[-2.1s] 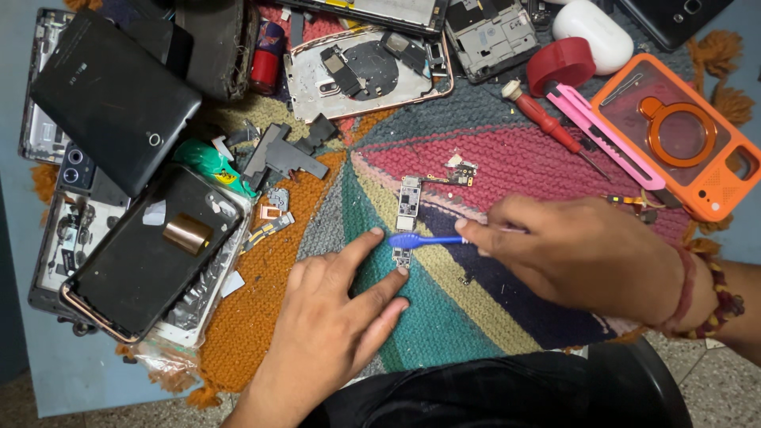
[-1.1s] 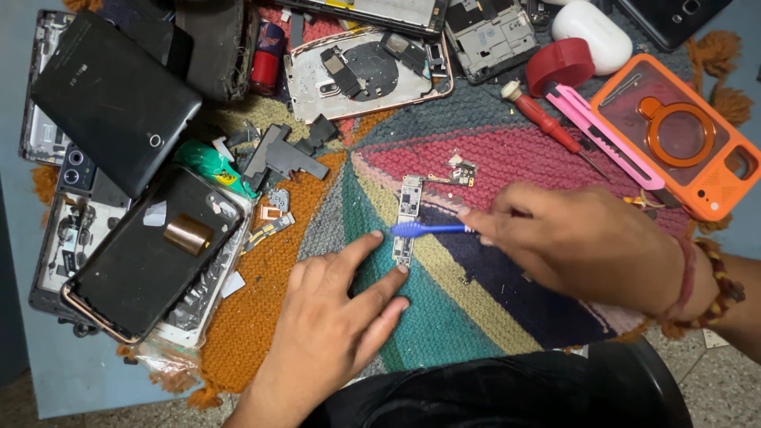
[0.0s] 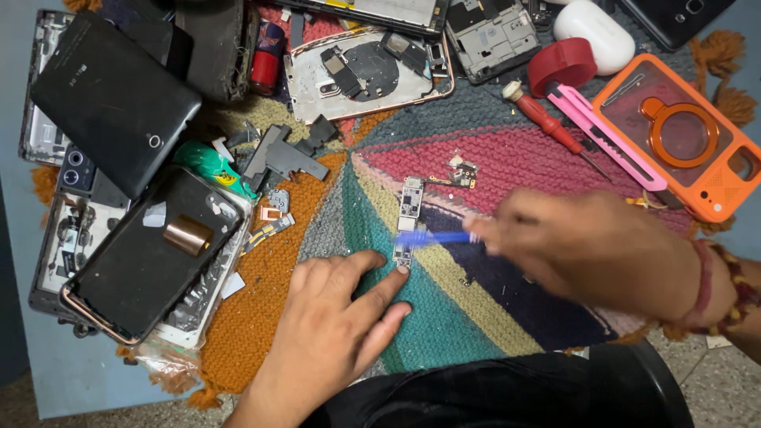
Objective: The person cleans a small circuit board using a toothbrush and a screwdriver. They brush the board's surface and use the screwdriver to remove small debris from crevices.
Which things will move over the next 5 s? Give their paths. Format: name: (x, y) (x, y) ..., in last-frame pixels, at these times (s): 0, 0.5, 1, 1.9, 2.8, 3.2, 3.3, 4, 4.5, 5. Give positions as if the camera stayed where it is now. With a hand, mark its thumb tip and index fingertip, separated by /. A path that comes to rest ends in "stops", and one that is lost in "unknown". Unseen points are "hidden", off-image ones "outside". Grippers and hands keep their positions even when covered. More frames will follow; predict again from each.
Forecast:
blue toothbrush: (444, 237) (442, 237) (441, 235) (443, 218) (441, 228) (444, 206) (440, 239) (441, 237) (440, 246) (441, 216)
right hand: (498, 252)/(469, 231) (498, 261)/(464, 236) (500, 250)/(461, 221) (509, 236)/(466, 207) (497, 249)/(460, 220) (501, 241)/(462, 213) (496, 253)/(457, 225) (495, 256)/(457, 232) (494, 259)/(458, 236) (493, 249)/(455, 216)

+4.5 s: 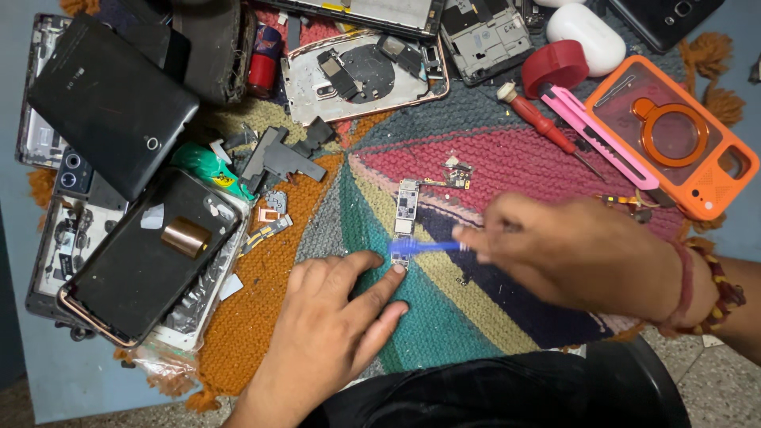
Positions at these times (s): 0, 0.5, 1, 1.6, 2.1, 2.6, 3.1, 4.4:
blue toothbrush: (439, 246) (440, 216) (439, 221) (441, 209) (441, 206) (442, 204) (440, 210) (442, 224)
right hand: (492, 258)/(457, 236) (491, 248)/(454, 216) (492, 244)/(460, 221) (496, 240)/(463, 214) (496, 238)/(464, 212) (496, 236)/(465, 209) (495, 238)/(469, 212) (502, 249)/(464, 223)

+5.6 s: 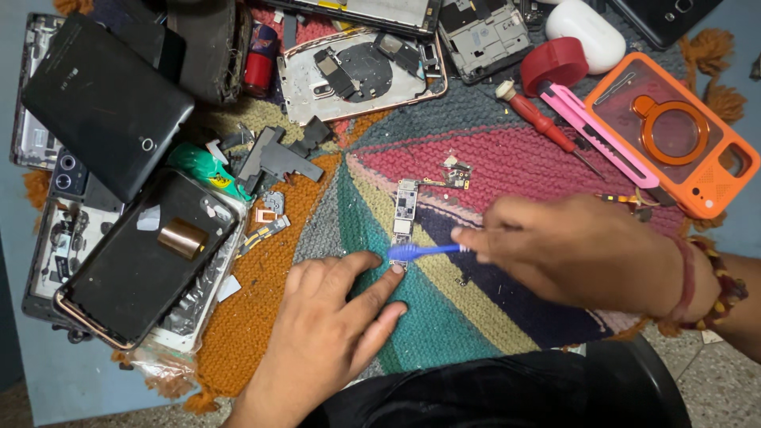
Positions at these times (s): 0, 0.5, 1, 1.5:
blue toothbrush: (436, 250) (439, 224) (439, 219) (437, 243)
right hand: (495, 261)/(457, 239) (498, 245)/(460, 218) (499, 244)/(458, 219) (496, 253)/(454, 231)

